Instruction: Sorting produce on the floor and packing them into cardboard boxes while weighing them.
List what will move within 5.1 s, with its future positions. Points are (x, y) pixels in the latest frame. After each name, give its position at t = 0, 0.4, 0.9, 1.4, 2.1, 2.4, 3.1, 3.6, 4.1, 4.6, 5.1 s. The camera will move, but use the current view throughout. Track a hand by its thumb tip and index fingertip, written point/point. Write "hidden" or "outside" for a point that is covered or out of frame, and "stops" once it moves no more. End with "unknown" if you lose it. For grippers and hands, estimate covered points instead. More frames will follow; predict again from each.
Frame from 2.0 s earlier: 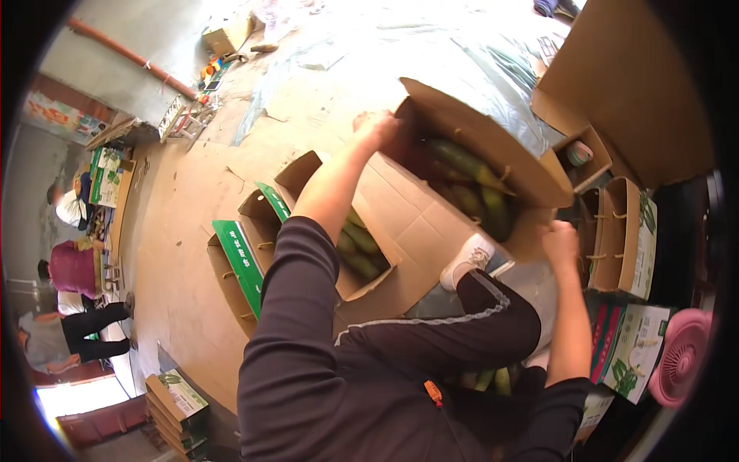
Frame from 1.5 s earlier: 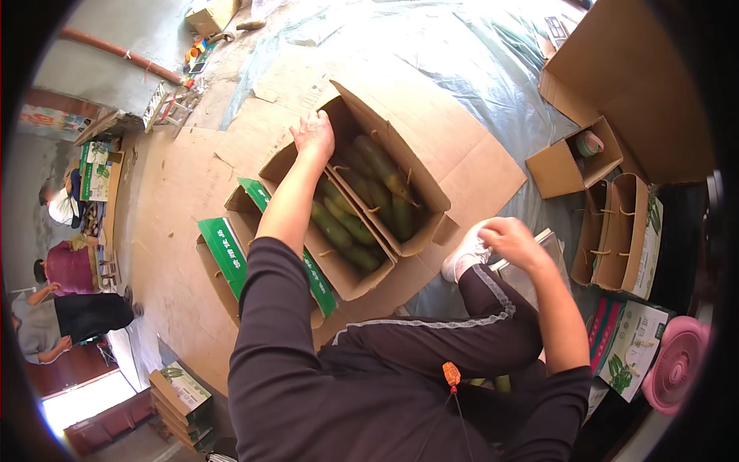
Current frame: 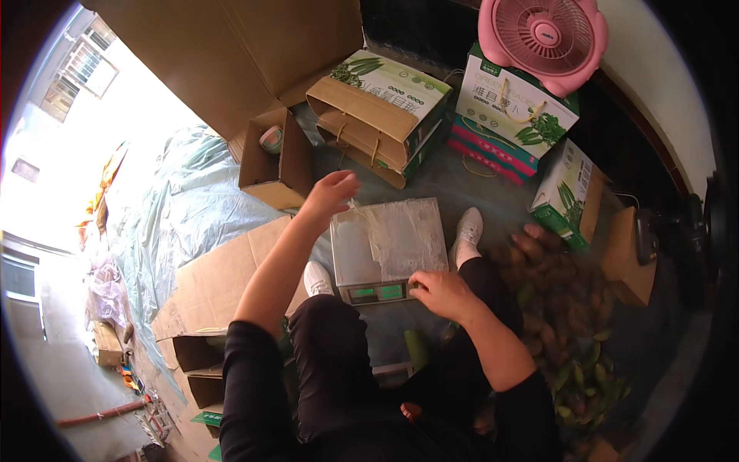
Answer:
cardboard box with yellow rope handles: (379, 104) (382, 101) (389, 102) (390, 185) (393, 235) (391, 237) (385, 235) (379, 235) (390, 229) (387, 237) (384, 236)
green radish: hidden hidden hidden hidden hidden hidden hidden hidden (560, 244) (389, 225) (393, 244)
left hand: (352, 175)/(352, 174) (392, 129)/(388, 139) (400, 123)/(398, 120) (355, 231)/(355, 216) (326, 280)/(332, 258) (326, 275)/(331, 254) (327, 275)/(328, 269) (323, 271)/(327, 267) (348, 262)/(345, 256) (348, 272)/(346, 263) (337, 269)/(341, 262)
right hand: (412, 294)/(414, 284) (413, 302)/(415, 289) (420, 300)/(421, 286) (447, 254)/(449, 237) (531, 237)/(531, 228) (510, 295)/(513, 287) (461, 299)/(464, 288) (525, 333)/(535, 321) (544, 257)/(555, 250) (405, 245)/(392, 205) (396, 245)/(390, 227)

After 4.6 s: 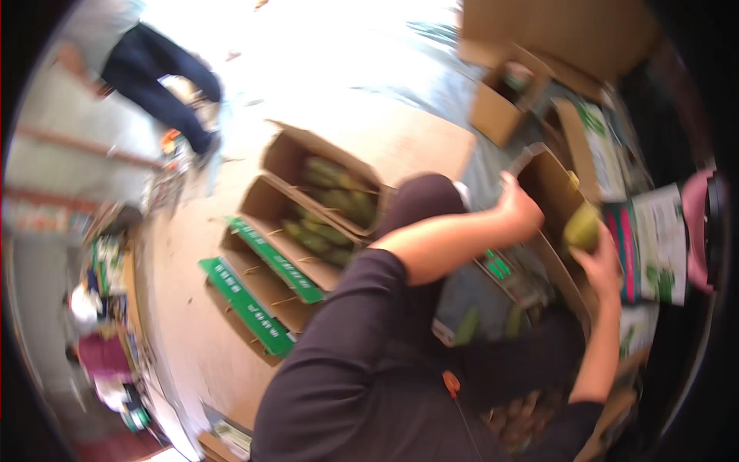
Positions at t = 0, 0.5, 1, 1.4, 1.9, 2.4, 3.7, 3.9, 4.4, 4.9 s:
green radish: (582, 228) (572, 242) (561, 257) stops
green radish: (566, 362) (566, 362) (566, 362) (561, 359) (564, 361) (600, 364) hidden hidden hidden (553, 254)
right hand: (575, 251)/(590, 216) (569, 244)/(571, 227) (565, 360)/(566, 361) (526, 367)/(531, 355) (531, 368)/(539, 354) (602, 373)/(602, 375) (605, 326)/(610, 318) (553, 281)/(555, 271) (457, 284)/(456, 276) (494, 363)/(498, 360)

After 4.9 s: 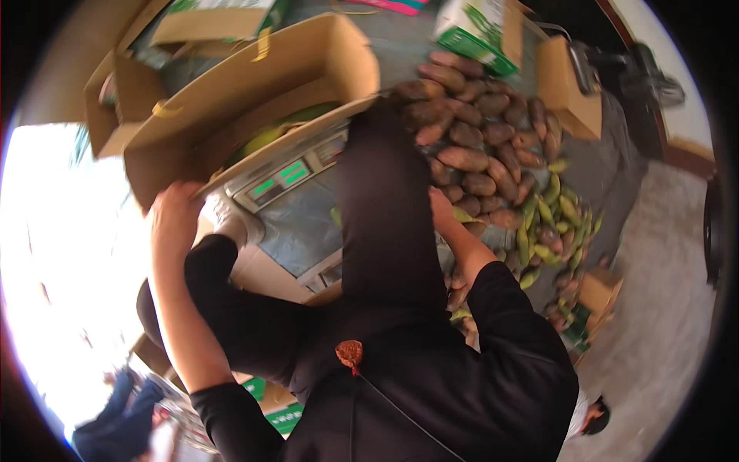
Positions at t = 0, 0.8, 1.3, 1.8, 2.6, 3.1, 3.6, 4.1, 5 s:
cardboard box with yellow rope handles: (254, 115) (223, 114) (213, 120) (216, 119) (218, 124) (231, 118) (241, 114) (246, 118) (239, 116)
green radish: hidden (445, 172) (445, 172) (445, 172) (445, 172) (400, 182) (502, 109) (218, 99) (235, 125)
left hand: (197, 199)/(201, 187) (175, 211)/(173, 207) (172, 214)/(168, 211) (171, 215)/(166, 211) (174, 217)/(172, 212) (184, 215)/(183, 204) (194, 209)/(196, 197) stops
right hand: (417, 199)/(417, 191) (373, 181)/(377, 170) (359, 155)/(361, 159) (379, 173)/(375, 166) (349, 175)/(347, 168) (389, 192)/(390, 171) (516, 119)/(536, 101) (215, 94)/(249, 52) (443, 220)/(443, 225)

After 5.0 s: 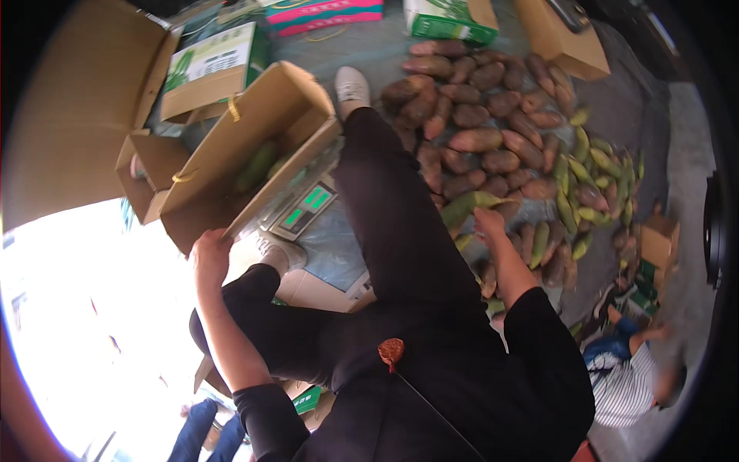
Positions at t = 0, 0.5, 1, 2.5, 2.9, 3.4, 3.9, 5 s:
green radish with long root: (466, 207) (488, 198) (467, 138) (283, 144) stops
left hand: (231, 239)/(230, 230) (237, 237)/(238, 229) (237, 236)/(238, 229) (230, 235)/(228, 228) (218, 243)/(215, 241) (227, 244)/(224, 238) (234, 244)/(234, 233) (240, 233)/(239, 226)
right hand: (475, 207)/(477, 212) (464, 195)/(465, 201) (452, 167)/(463, 145) (436, 184)/(433, 176) (420, 256)/(420, 250) (392, 254)/(387, 239) (428, 239)/(420, 224) (249, 164)/(222, 145)

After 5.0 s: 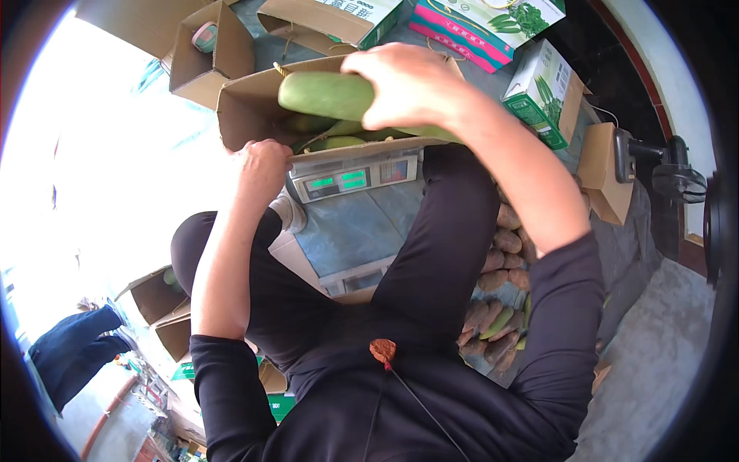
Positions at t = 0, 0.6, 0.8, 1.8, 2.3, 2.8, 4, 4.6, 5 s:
large green radish: (352, 99) hidden hidden hidden (331, 141) stops
green radish with thin root: hidden hidden (474, 288) (420, 289) (452, 293) (540, 233) (328, 106) stops
left hand: (288, 166)/(290, 158) (254, 170)/(251, 162) (274, 162)/(271, 153) (275, 158)/(274, 132) (285, 176)/(292, 156) (289, 185)/(302, 156) (294, 176)/(305, 150) (269, 150)/(278, 126) (278, 135)/(283, 113)
right hand: (382, 114)/(362, 76) (458, 102)/(454, 80) (510, 178)/(512, 168) (427, 282)/(426, 285) (444, 290)/(452, 289) (547, 247)/(565, 237) (505, 150)/(507, 134) (471, 308)/(474, 306) (438, 320)/(442, 317)

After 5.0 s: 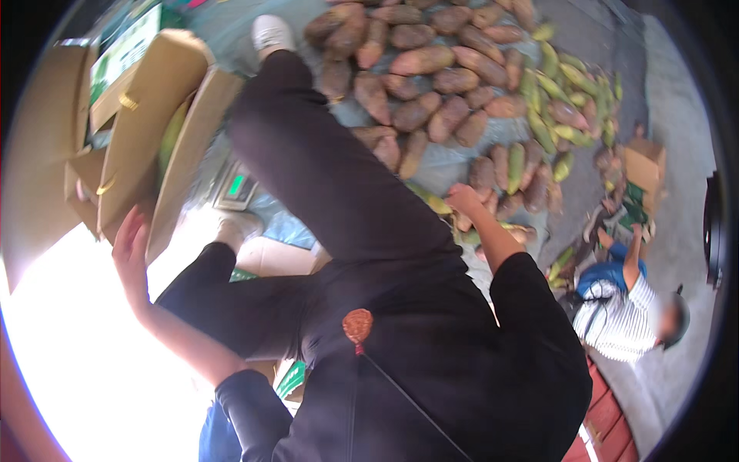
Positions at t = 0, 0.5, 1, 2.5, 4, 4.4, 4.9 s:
cardboard box with yellow rope handles: (164, 141) (164, 141) (164, 141) (164, 141) (181, 139) (147, 221) (162, 308)
left hand: (147, 219)/(140, 200) (147, 218)/(139, 203) (156, 213)/(148, 197) (160, 217)/(155, 205) (162, 204)/(157, 198) (155, 268)/(154, 265) (183, 356)/(185, 355)
right hand: (453, 204)/(456, 198) (423, 194)/(427, 188) (435, 191)/(439, 181) (180, 44)/(181, 21) (244, 13)/outside (156, 95)/(173, 80) (147, 266)/(154, 251)

